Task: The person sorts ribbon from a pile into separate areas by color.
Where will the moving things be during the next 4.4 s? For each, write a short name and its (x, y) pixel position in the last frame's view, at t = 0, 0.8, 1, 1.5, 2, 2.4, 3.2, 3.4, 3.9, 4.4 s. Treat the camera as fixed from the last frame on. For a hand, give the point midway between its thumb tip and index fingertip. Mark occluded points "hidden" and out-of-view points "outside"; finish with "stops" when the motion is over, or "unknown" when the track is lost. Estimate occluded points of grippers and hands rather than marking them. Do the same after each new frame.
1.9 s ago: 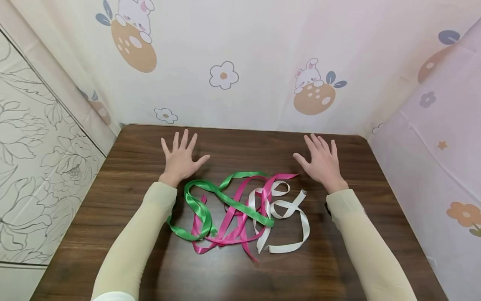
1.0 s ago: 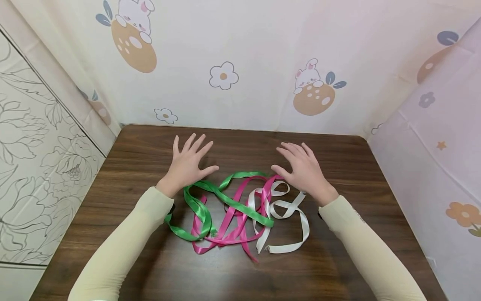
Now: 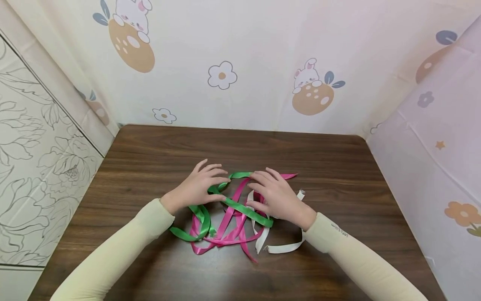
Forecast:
green satin ribbon: (228, 201) (231, 203) (232, 204) (235, 203) (237, 194) (240, 186) (249, 172) (250, 170) (253, 167) (256, 160)
left hand: (234, 192) (234, 203) (234, 204) (232, 204) (232, 195) (231, 188) (223, 176) (220, 175) (215, 175) (204, 164)
right hand: (255, 197) (247, 209) (248, 210) (252, 206) (258, 197) (266, 189) (293, 171) (299, 169) (313, 165) (331, 159)

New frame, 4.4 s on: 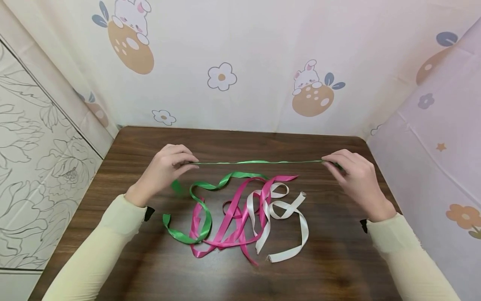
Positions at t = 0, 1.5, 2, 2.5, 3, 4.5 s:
green satin ribbon: (256, 162) (254, 156) (254, 149) (255, 142) (255, 139) (253, 143)
left hand: (203, 166) (176, 153) (178, 144) (183, 137) (187, 136) (189, 136)
right hand: (332, 161) (350, 160) (350, 153) (344, 143) (337, 140) (333, 145)

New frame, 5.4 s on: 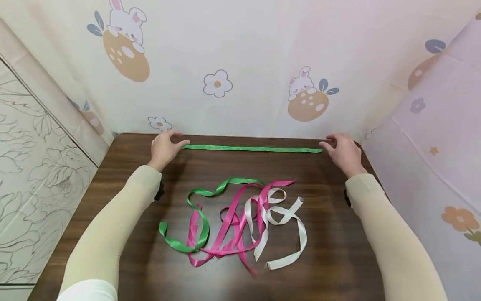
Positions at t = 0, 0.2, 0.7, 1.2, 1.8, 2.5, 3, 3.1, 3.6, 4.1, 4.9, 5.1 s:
green satin ribbon: (213, 193) (213, 193) (213, 193) (213, 193) (213, 193) (213, 193) (222, 187) (223, 187) (230, 187) (231, 189) (230, 181) (231, 178)
left hand: (191, 139) (192, 140) (200, 153) (209, 165) (221, 173) (227, 188) (228, 193) (229, 193) (232, 188) (234, 189) (230, 183) (230, 180)
right hand: (332, 142) (328, 144) (315, 149) (304, 158) (284, 160) (262, 167) (254, 172) (253, 173) (243, 180) (241, 188) (249, 181) (252, 178)

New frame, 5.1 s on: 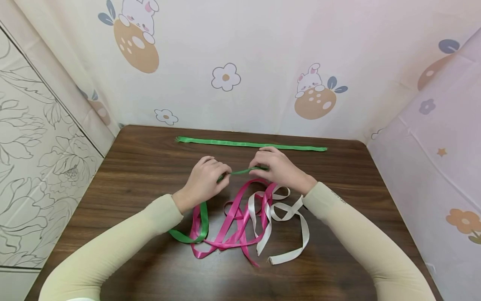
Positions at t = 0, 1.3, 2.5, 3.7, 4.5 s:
green satin ribbon: (239, 172) (249, 162) (262, 154) (271, 153) (266, 152)
left hand: (236, 175) (231, 168) (211, 160) (193, 158) (181, 156)
right hand: (258, 173) (302, 159) (335, 148) (367, 147) (367, 151)

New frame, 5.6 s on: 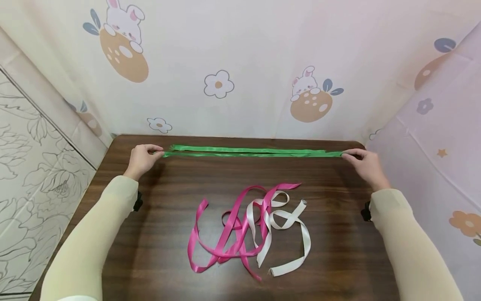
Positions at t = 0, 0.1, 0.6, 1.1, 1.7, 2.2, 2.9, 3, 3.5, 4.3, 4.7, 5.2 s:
pink satin ribbon: (234, 209) (234, 209) (234, 209) (234, 209) (234, 209) (234, 209) (234, 209) (234, 209) (234, 209) (242, 194) (248, 192) (254, 184)
left hand: (169, 151) (169, 151) (173, 150) (172, 150) (166, 148) (166, 144) (195, 159) (202, 162) (231, 177) (250, 200) (247, 201) (247, 190)
right hand: (351, 153) (351, 154) (343, 159) (337, 157) (341, 155) (344, 151) (315, 162) (309, 166) (282, 177) (268, 190) (272, 192) (282, 184)

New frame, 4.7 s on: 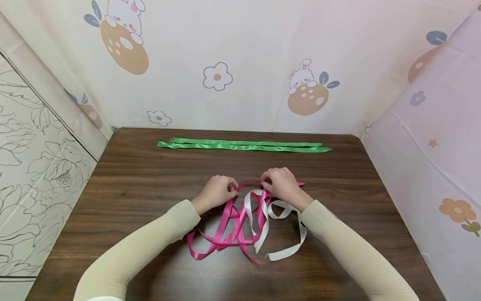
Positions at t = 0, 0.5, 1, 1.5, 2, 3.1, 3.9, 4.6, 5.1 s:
pink satin ribbon: (246, 183) (252, 175) (253, 157) (257, 153) (256, 151) (249, 154) (249, 159) stops
left hand: (245, 192) (245, 180) (240, 161) (226, 157) (202, 154) (181, 151) (189, 155) (185, 155) (187, 150)
right hand: (269, 183) (279, 175) (288, 157) (311, 149) (329, 149) (330, 154) (323, 159) (327, 160) (331, 153)

